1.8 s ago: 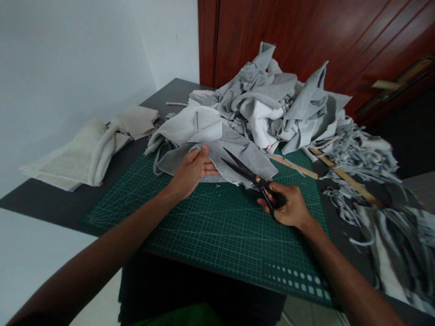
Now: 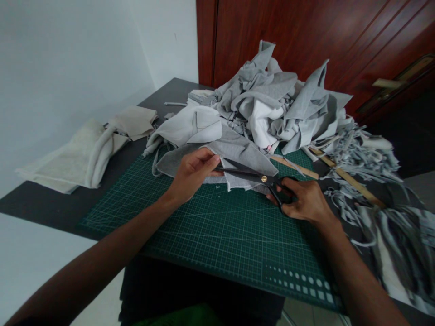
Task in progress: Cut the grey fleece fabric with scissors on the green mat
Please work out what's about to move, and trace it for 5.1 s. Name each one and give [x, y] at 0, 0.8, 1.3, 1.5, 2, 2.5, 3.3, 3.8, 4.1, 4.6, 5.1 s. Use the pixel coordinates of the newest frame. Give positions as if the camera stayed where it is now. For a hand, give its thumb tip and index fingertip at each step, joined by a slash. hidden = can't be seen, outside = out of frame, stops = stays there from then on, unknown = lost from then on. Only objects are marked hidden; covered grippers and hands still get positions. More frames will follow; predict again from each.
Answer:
left hand: [220, 159]/[221, 163] [222, 160]/[221, 167] [227, 165]/[224, 165] [225, 163]/[224, 164] [226, 164]/[224, 164] [226, 162]/[224, 162] [223, 160]/[221, 162] [223, 161]/[221, 164] [223, 162]/[222, 164] [222, 162]/[222, 164] [219, 162]/[216, 167]
right hand: [272, 197]/[283, 197] [282, 194]/[283, 190] [282, 194]/[283, 190] [284, 194]/[283, 190] [284, 194]/[284, 189] [282, 196]/[281, 191] [268, 198]/[274, 198] [263, 200]/[271, 200] [267, 197]/[274, 198] [275, 194]/[276, 191] [277, 193]/[276, 191]

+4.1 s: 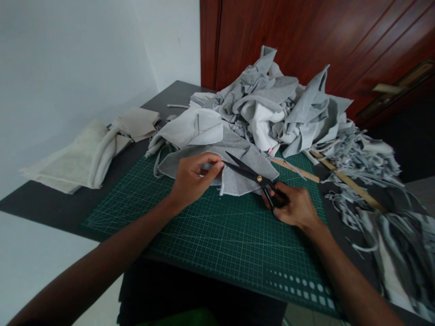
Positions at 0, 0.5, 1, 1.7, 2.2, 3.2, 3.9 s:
left hand: [225, 165]/[224, 166] [223, 164]/[223, 167] [221, 164]/[218, 169] [221, 165]/[218, 169] [217, 164]/[215, 168] [217, 167]/[210, 173] [214, 164]/[207, 175]
right hand: [268, 200]/[275, 200] [276, 197]/[277, 194] [278, 196]/[277, 194] [277, 195]/[280, 196] [276, 198]/[277, 198] [269, 202]/[271, 202] [269, 202]/[271, 203]

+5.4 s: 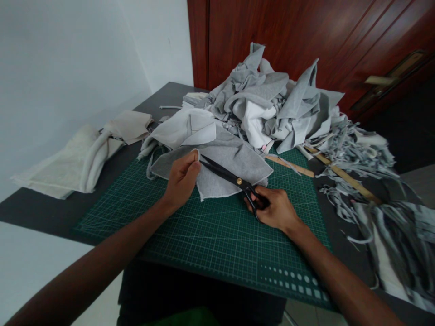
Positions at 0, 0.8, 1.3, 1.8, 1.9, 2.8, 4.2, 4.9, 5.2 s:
right hand: [250, 203]/[255, 204] [255, 197]/[260, 200] [255, 200]/[259, 202] [254, 199]/[258, 202] [255, 198]/[259, 201] [264, 195]/[261, 198] stops

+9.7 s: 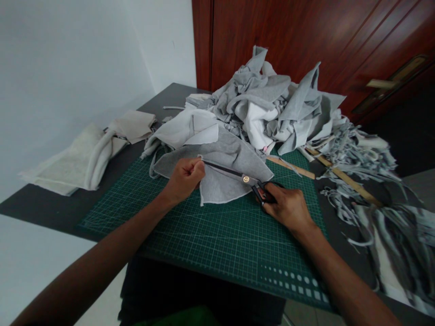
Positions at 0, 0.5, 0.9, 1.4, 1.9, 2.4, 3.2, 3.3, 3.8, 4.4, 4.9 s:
left hand: [205, 162]/[193, 181] [208, 171]/[194, 183] [205, 161]/[190, 181] [206, 163]/[190, 182] [204, 166]/[194, 179] [208, 167]/[199, 183] [208, 170]/[194, 184] [208, 168]/[194, 183] [205, 164]/[193, 184] [210, 171]/[198, 187] [215, 178]/[196, 187]

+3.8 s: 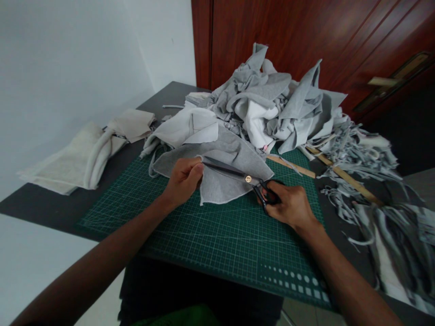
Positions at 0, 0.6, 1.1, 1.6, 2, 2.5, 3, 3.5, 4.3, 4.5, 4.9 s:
left hand: [204, 163]/[193, 183] [209, 170]/[197, 186] [214, 177]/[195, 186] [212, 174]/[195, 184] [209, 172]/[192, 182] [206, 172]/[191, 182] [206, 172]/[192, 183] [206, 172]/[191, 182] [210, 180]/[197, 185] [211, 181]/[195, 185] [213, 183]/[194, 185]

